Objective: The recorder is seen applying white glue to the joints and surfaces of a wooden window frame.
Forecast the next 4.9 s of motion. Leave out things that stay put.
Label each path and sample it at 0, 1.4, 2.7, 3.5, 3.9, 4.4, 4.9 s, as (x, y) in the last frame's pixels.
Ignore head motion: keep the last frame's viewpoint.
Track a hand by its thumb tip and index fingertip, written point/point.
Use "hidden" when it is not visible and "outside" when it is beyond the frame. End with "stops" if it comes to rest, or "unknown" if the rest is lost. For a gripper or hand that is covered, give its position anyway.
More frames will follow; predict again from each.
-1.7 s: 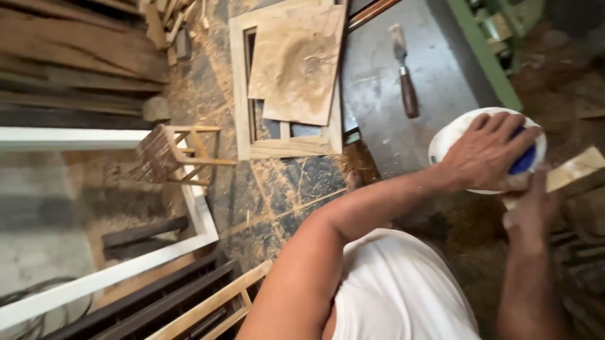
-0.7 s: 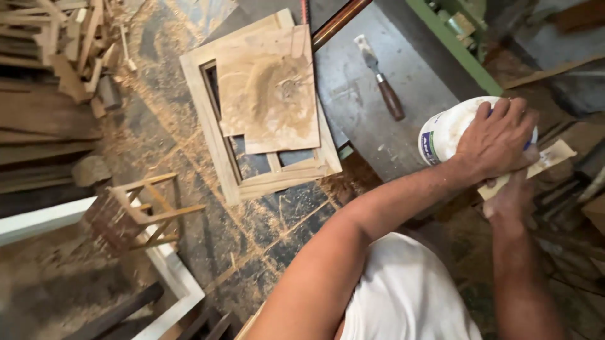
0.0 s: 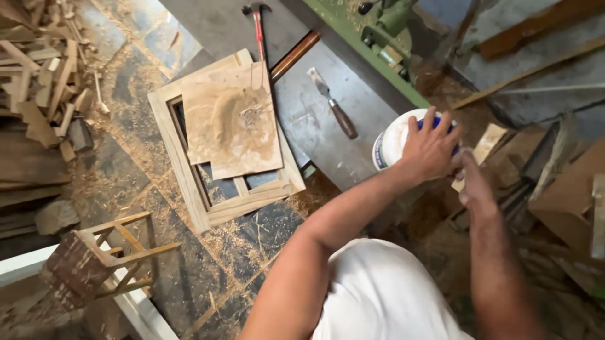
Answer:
white plastic glue jar: (408, 144) (411, 143) (418, 146) (415, 143) (420, 146) (423, 175) (435, 184)
blue round jar lid: (439, 134) (430, 133) (421, 125) (357, 173) stops
flat wooden glue stick: (482, 151) (459, 143) (459, 144) (468, 221) (468, 221) (503, 249) (475, 221)
left hand: (463, 157)/(458, 128) (458, 159)/(459, 143) (436, 131)/(430, 112) (344, 153)/(339, 140) (418, 164)/(421, 111) (421, 229)/(439, 176) (441, 242)/(455, 195)
right hand: (460, 152)/(456, 157) (447, 153)/(444, 156) (447, 151)/(443, 159) (462, 227)/(458, 225) (473, 243)/(478, 236) (529, 271)/(531, 263) (481, 246)/(485, 232)

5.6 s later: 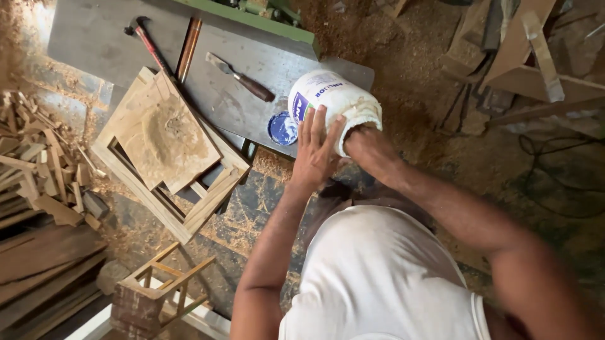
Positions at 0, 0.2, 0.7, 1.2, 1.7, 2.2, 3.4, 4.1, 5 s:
white plastic glue jar: (334, 109) (334, 110) (335, 108) (329, 85) (300, 74) stops
flat wooden glue stick: (364, 134) (364, 136) (364, 140) (361, 118) (357, 112) (232, 152) (165, 129) (177, 129) (187, 144)
left hand: (350, 163)/(342, 118) (349, 167)/(344, 122) (346, 159)/(342, 111) (325, 125)/(305, 64) (288, 110)/(266, 89) (203, 182)/(198, 172) (143, 155)/(130, 159) (137, 153)/(134, 155) (141, 156)/(124, 156)
right hand: (352, 153)/(351, 144) (341, 149)/(335, 132) (370, 141)/(364, 131) (376, 130)/(368, 119) (362, 121)/(357, 114) (234, 156)/(228, 147) (164, 134)/(167, 125) (175, 134)/(186, 130) (192, 150)/(190, 140)

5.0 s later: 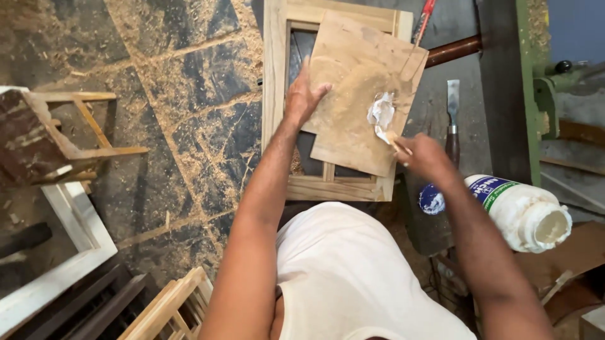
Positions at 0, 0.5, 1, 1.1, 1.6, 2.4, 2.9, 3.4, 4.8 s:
flat wooden glue stick: (392, 142) (385, 130) (376, 148) (371, 138) (383, 145) (389, 117) (385, 108) (389, 128) (390, 103)
left hand: (328, 84)/(306, 57) (328, 88)/(305, 56) (331, 89)/(305, 56) (330, 89)/(304, 56) (329, 89)/(305, 56) (329, 89)/(310, 67) stops
right hand: (397, 155)/(397, 140) (385, 137)/(386, 136) (367, 142)/(365, 143) (371, 134)/(370, 138) (384, 150)/(395, 154) (389, 123)/(390, 118) (381, 114)/(387, 117) (388, 126)/(394, 129) (387, 106)/(394, 108)

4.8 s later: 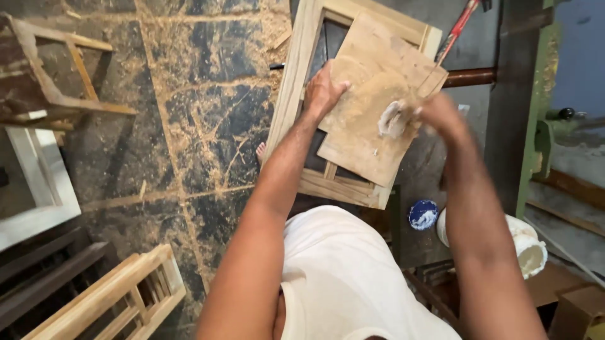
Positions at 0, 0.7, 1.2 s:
flat wooden glue stick: (406, 111) (408, 119) (406, 92)
right hand: (404, 114)/(408, 117) (406, 127)/(406, 128) (405, 104)/(407, 96)

